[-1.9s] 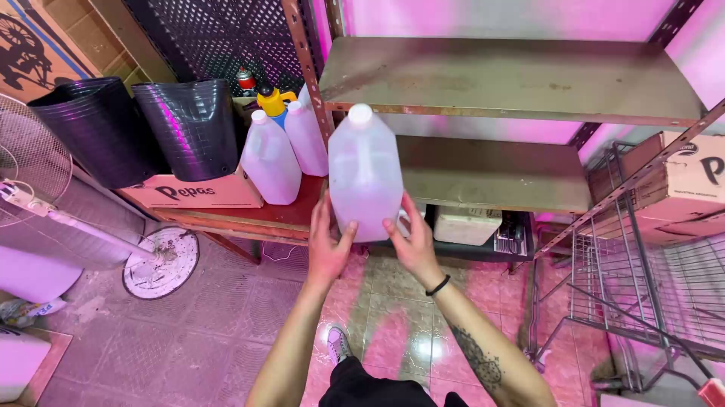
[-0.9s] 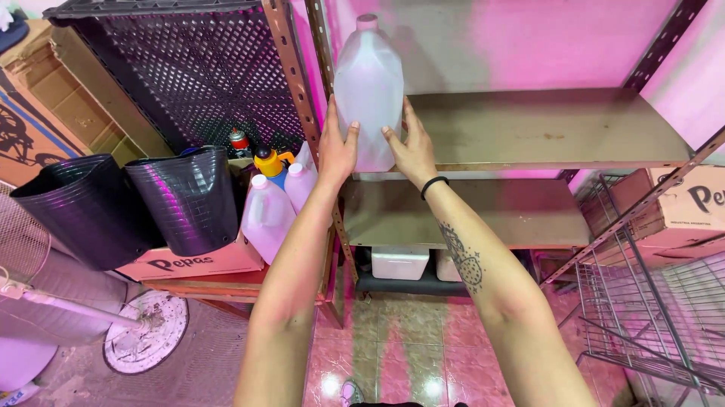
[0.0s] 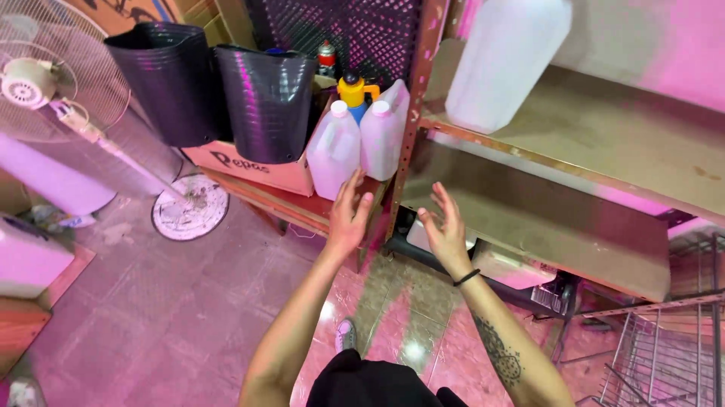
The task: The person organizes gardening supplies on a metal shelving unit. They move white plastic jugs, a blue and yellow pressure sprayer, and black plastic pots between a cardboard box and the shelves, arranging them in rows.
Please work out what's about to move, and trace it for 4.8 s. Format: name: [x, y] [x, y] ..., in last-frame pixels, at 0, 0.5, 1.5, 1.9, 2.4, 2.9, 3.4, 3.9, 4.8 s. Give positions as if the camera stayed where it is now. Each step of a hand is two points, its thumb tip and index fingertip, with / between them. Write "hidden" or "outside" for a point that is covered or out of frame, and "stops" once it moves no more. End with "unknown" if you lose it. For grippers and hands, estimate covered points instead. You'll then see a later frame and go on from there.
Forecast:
white plastic jug: [334, 153] [334, 153] [349, 188] [529, 164] [646, 112] [631, 72] [608, 85] stops
left hand: [370, 196]/[361, 167] [320, 189]/[306, 172] [332, 230]/[318, 206] [480, 239]/[458, 182] [573, 161]/[567, 107] [570, 121]/[561, 72] [533, 184]/[522, 140] [385, 212]/[369, 187] [374, 168]/[354, 134]
right hand: [420, 211]/[439, 181] [342, 204]/[362, 184] [366, 233]/[381, 201] [513, 244]/[553, 209] [614, 176]/[662, 148] [607, 130]/[644, 105] [570, 198]/[601, 171] [421, 228]/[432, 203] [371, 163]/[402, 158]

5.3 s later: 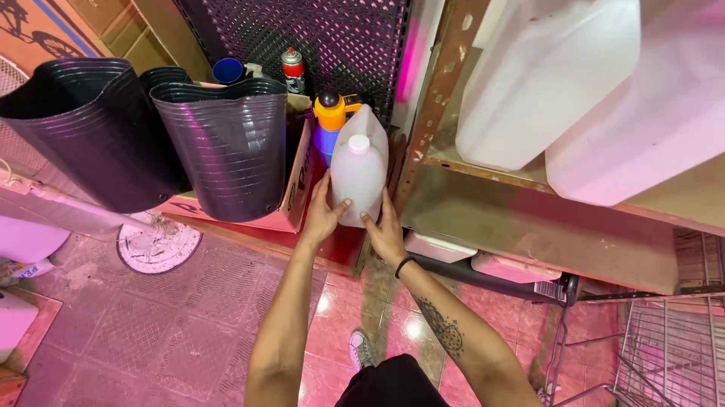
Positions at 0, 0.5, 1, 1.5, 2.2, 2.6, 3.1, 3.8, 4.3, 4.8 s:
white plastic jug: [359, 167] [395, 256] outside outside outside outside stops
blue and yellow pressure sprayer: [328, 127] [328, 127] [328, 127] [328, 127] [328, 127] [328, 127] [328, 127] [328, 127] [343, 134] [342, 134]
left hand: [349, 201]/[329, 167] [386, 297]/[347, 264] [657, 367]/[639, 315] outside [698, 161]/[698, 110] [639, 248]/[617, 196] [454, 299]/[418, 270] [347, 196]/[327, 182] [348, 158]/[325, 146] [343, 154]/[323, 142]
right hand: [362, 213]/[385, 185] [414, 301]/[430, 262] [668, 357]/outside outside outside [681, 254]/outside [512, 303]/[513, 265] [375, 196]/[378, 181] [360, 145]/[370, 142] [354, 138]/[362, 133]

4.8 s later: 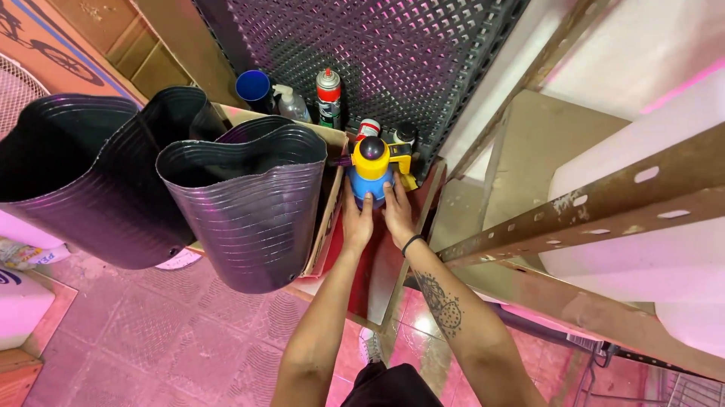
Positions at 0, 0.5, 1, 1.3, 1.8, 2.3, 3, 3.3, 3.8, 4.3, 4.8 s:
blue and yellow pressure sprayer: [370, 173] [377, 224] [507, 405] outside outside outside outside outside outside stops
left hand: [370, 192]/[348, 175] [375, 248]/[348, 226] outside/[446, 402] outside outside outside outside outside outside outside [301, 388]/[268, 356]
right hand: [385, 180]/[394, 170] [395, 243]/[410, 216] outside/[556, 393] outside outside outside outside outside outside outside/[585, 398] [427, 355]/[425, 310]

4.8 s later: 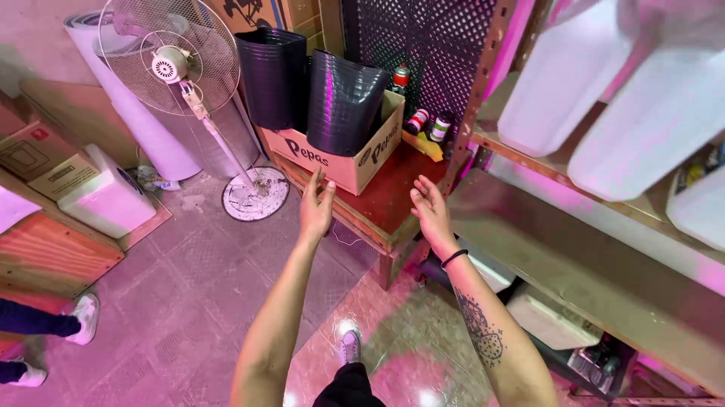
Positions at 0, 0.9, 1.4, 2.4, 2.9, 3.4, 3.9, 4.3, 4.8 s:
black plastic pot: [343, 104] [352, 113] [345, 110] [488, 291] [504, 259] [508, 230] [513, 221] [520, 211] [520, 211]
left hand: [332, 183]/[319, 166] [319, 105]/[319, 99] [310, 116]/[307, 100] [445, 286]/[447, 264] [464, 245]/[467, 237] [468, 223]/[468, 222] [480, 209]/[477, 208] [466, 224]/[463, 221] [355, 243]/[356, 234]
right hand: [412, 191]/[419, 175] [360, 127]/[384, 122] [359, 131]/[383, 116] [518, 321]/[526, 308] [531, 279]/[536, 277] [520, 247]/[532, 256] [536, 230]/[544, 241] [515, 245]/[523, 249] [439, 254]/[441, 244]

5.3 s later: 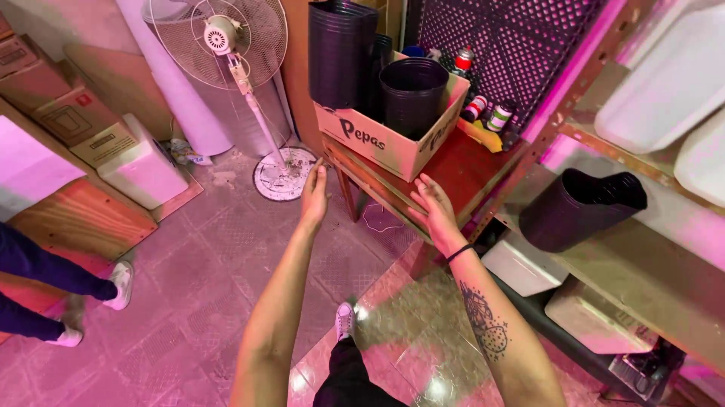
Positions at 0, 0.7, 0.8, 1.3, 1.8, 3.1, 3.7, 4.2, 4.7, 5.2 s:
black plastic pot: [340, 54] [345, 53] [347, 55] [348, 58] [376, 96] [630, 330] [647, 274] [648, 261] [656, 254] [656, 254]
left hand: [321, 167]/[321, 157] [307, 66]/[308, 63] [310, 64]/[311, 61] [314, 63]/[318, 60] [340, 122]/[340, 108] [573, 322]/[568, 298] [591, 276]/[591, 259] [606, 258]/[603, 240] [589, 273]/[584, 256] [529, 287]/[531, 268]
right hand: [420, 184]/[422, 174] [366, 88]/[377, 88] [365, 84]/[377, 85] [363, 79]/[375, 80] [401, 129]/[409, 122] [654, 374]/[648, 364] [656, 307]/[659, 306] [670, 278]/[673, 280] [665, 310]/[668, 307] [609, 329]/[609, 309]

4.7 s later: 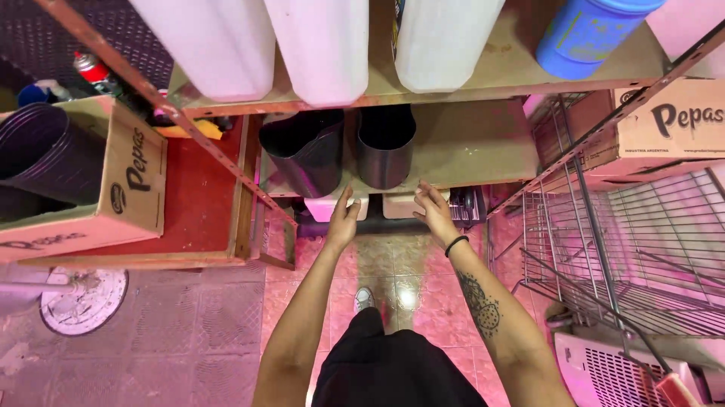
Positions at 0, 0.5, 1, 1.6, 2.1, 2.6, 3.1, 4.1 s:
round black plastic pot: [48, 153] [48, 153] [48, 153] [48, 153] [48, 153] [52, 160] [51, 159] outside
left hand: [358, 200]/[349, 184] [302, 278]/[296, 255] [202, 333]/[189, 307] [60, 256]/[47, 235] [61, 203]/[36, 194] [76, 197]/[37, 188] [60, 184]/[48, 186] outside
right hand: [416, 189]/[421, 179] [369, 268]/[366, 242] [283, 316]/[278, 283] [132, 242]/[141, 212] [100, 171]/[122, 144] [91, 164]/[118, 133] [82, 160]/[111, 133] outside/[2, 135]

